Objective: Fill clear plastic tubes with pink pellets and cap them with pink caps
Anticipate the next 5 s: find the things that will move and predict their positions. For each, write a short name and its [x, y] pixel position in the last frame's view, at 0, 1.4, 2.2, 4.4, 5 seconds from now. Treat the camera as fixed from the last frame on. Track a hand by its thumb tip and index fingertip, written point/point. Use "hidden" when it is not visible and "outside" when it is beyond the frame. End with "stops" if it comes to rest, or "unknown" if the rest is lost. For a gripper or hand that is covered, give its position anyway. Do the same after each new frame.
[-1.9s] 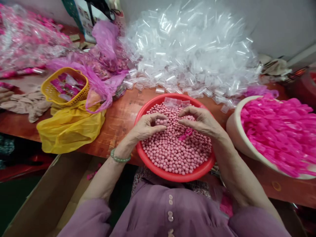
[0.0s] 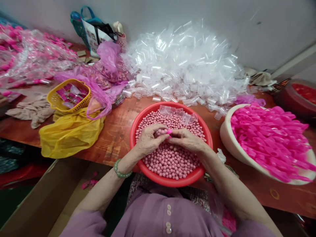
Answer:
pink cap: [169, 132] [171, 128] [161, 129] hidden hidden
left hand: [169, 134]/[169, 131] [172, 141]/[169, 135] [170, 140]/[167, 137] [95, 181]/[97, 182] [151, 147]/[152, 139]
right hand: [166, 141]/[163, 141] [172, 128]/[166, 122] [163, 129]/[158, 125] [182, 121]/[182, 119] [166, 129]/[172, 139]

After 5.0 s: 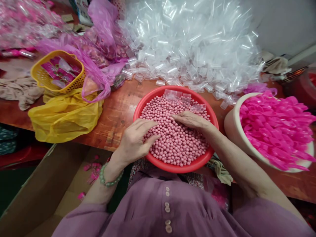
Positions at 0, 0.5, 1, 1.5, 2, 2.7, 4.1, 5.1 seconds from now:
clear plastic tube: hidden hidden [175, 115] [169, 116] [165, 117] [164, 114] [158, 111] [187, 122]
left hand: [157, 134]/[158, 126] [177, 127]/[175, 118] [177, 118]/[176, 116] [171, 124]/[175, 97] [173, 126]/[173, 101] [170, 121]/[170, 105] [167, 113]/[164, 112] [200, 120]/[189, 120]
right hand: [171, 116]/[177, 127] [171, 108]/[162, 114] [176, 107]/[168, 118] [173, 119]/[168, 113] [168, 122]/[165, 117] [168, 120]/[178, 119] [215, 104]/[211, 106] [202, 125]/[201, 119]

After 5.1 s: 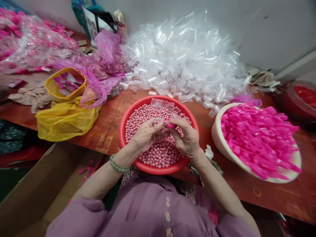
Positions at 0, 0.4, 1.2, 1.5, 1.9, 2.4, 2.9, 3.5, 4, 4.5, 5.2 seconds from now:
clear plastic tube: [159, 125] [154, 127] [157, 134] [157, 135] [155, 139] [154, 140] [149, 136] [148, 139] hidden hidden hidden
pink cap: [170, 125] [163, 127] [159, 126] [158, 129] [154, 132] [154, 130] [150, 125] [149, 130] [101, 156] hidden hidden
left hand: [167, 123]/[163, 123] [162, 131]/[159, 126] [163, 138]/[164, 134] [161, 138]/[164, 135] [162, 141]/[163, 140] [158, 135]/[162, 139] [147, 113]/[157, 132] [152, 120]/[154, 131] [106, 147]/[114, 152] [85, 164]/[80, 172] [159, 148]/[152, 123]
right hand: [172, 127]/[168, 122] [164, 131]/[162, 124] [161, 128]/[160, 121] [159, 131]/[156, 125] [156, 135]/[152, 131] [151, 142]/[150, 123] [145, 142]/[146, 117] [144, 144]/[142, 123] [163, 120]/[163, 113] [168, 107]/[170, 106] [160, 123]/[165, 123]

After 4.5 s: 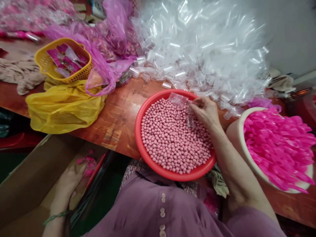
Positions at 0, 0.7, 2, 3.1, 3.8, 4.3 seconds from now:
clear plastic tube: [190, 121] [190, 121] [177, 118] [183, 123] [179, 120] [172, 113]
left hand: [88, 160]/[83, 167] [178, 150]/[171, 122] [183, 128]/[180, 125] [190, 131]/[187, 128] [181, 126]/[181, 122] [177, 116]/[173, 112]
right hand: [189, 104]/[191, 103] [178, 122]/[185, 123] [181, 124]/[178, 117] [191, 133]/[189, 120] [177, 132]/[179, 126] [194, 127]/[193, 124]

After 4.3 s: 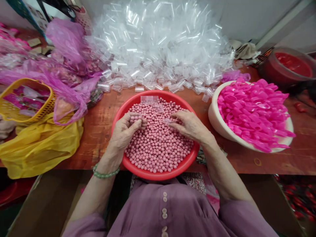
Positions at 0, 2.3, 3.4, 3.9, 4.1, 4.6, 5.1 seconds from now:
clear plastic tube: [137, 119] [182, 127] [166, 121] [172, 120] [170, 118] [160, 121] [159, 118]
handful of pink caps: hidden [258, 97] [173, 112] stops
left hand: [145, 120]/[142, 116] [186, 138]/[184, 137] [159, 123]/[161, 123] [162, 122]/[162, 121] [162, 120]/[162, 120] [159, 124]/[160, 124] [166, 121]/[165, 119]
right hand: [171, 123]/[171, 119] [224, 105]/[236, 91] [210, 136]/[204, 134] [190, 143]/[183, 142] unknown

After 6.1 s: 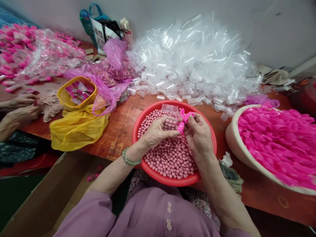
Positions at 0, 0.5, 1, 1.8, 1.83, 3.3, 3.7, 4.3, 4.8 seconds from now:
clear plastic tube: [170, 124] [168, 121] [166, 120] [167, 121] [167, 121] [168, 126] stops
pink cap: [181, 127] [178, 123] [177, 127] [176, 125] [177, 125] [171, 119] [170, 121] [167, 118] [167, 117]
left hand: [182, 134]/[180, 121] [182, 128]/[174, 121] [178, 125]/[172, 117] [177, 126]/[178, 121] [178, 126]/[178, 121] [180, 133]/[174, 132] [179, 134]/[171, 133] [176, 128]/[173, 128] [174, 124]/[174, 127]
right hand: [188, 115]/[190, 116] [188, 116]/[192, 112] [178, 124]/[177, 122] [174, 129]/[178, 120] [175, 128]/[178, 120] [171, 121]/[171, 120] [171, 123]/[170, 120] [166, 132]/[163, 111] [164, 132]/[163, 110]

